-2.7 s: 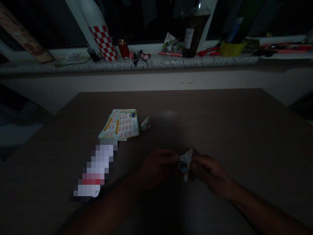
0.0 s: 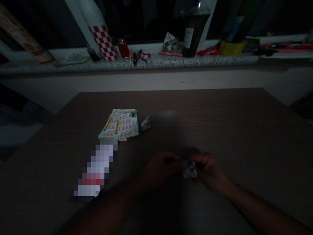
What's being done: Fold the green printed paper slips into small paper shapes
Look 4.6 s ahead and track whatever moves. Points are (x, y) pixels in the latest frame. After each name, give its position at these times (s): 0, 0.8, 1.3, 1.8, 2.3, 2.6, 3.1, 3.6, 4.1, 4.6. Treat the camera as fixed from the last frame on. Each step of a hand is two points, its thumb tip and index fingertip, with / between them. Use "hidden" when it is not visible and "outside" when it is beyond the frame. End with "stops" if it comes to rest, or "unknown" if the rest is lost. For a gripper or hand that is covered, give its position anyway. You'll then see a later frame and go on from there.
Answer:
small folded printed paper slip: (190, 170) (187, 159) (188, 160) (186, 165) (185, 169) (186, 169) (188, 174) (190, 172) (188, 175) (187, 172)
left hand: (188, 165)/(186, 168) (182, 157)/(180, 160) (185, 162)/(184, 162) (187, 165)/(185, 169) (185, 159)/(184, 169) (184, 163)/(181, 171) (185, 165)/(182, 181) (186, 164)/(184, 180) (185, 165)/(181, 176) (184, 160)/(182, 172)
right hand: (184, 170)/(191, 177) (189, 162)/(185, 167) (191, 157)/(191, 170) (188, 162)/(191, 176) (186, 162)/(192, 178) (186, 165)/(190, 176) (186, 165)/(190, 180) (190, 161)/(192, 179) (186, 164)/(194, 179) (186, 162)/(195, 177)

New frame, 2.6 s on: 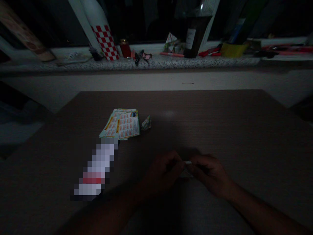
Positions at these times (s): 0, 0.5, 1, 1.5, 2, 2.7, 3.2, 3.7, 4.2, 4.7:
small folded printed paper slip: (187, 169) (189, 174) (191, 173) (189, 175) (188, 173) (187, 166) (186, 166) (187, 167) (184, 159) (185, 159)
left hand: (185, 163)/(182, 171) (186, 166)/(183, 182) (187, 164)/(185, 180) (186, 165)/(182, 176) (185, 160)/(183, 172) (183, 156)/(183, 167) (183, 157)/(179, 169) (184, 159)/(181, 171) (181, 155)/(180, 167) (182, 154)/(182, 165)
right hand: (187, 165)/(190, 177) (187, 165)/(191, 181) (191, 162)/(193, 179) (187, 165)/(195, 179) (187, 162)/(195, 178) (196, 155)/(196, 172) (190, 160)/(193, 174) (187, 157)/(187, 168) (187, 158)/(183, 159) (187, 157)/(184, 158)

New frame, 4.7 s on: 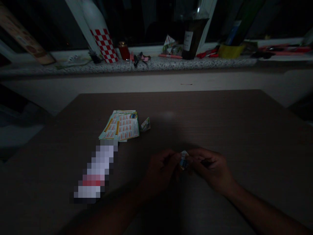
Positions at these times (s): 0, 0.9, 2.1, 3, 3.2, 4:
small folded printed paper slip: (184, 160) (182, 156) (184, 172) (197, 166) (198, 165) (199, 173)
left hand: (181, 154)/(181, 166) (185, 162)/(182, 164) (183, 161)/(182, 167) (186, 168)/(185, 172) (190, 176)/(189, 178) (196, 177)/(193, 175)
right hand: (186, 158)/(183, 159) (187, 158)/(184, 158) (185, 162)/(185, 169) (198, 148)/(196, 155) (199, 145)/(197, 151) (195, 150)/(192, 153)

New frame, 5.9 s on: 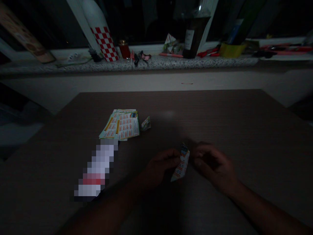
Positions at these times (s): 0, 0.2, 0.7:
small folded printed paper slip: (182, 164) (180, 171) (187, 165)
left hand: (184, 161)/(184, 164) (185, 166)/(187, 170) (183, 172)/(189, 165)
right hand: (195, 160)/(192, 158) (192, 165)/(186, 156) (194, 167)/(189, 167)

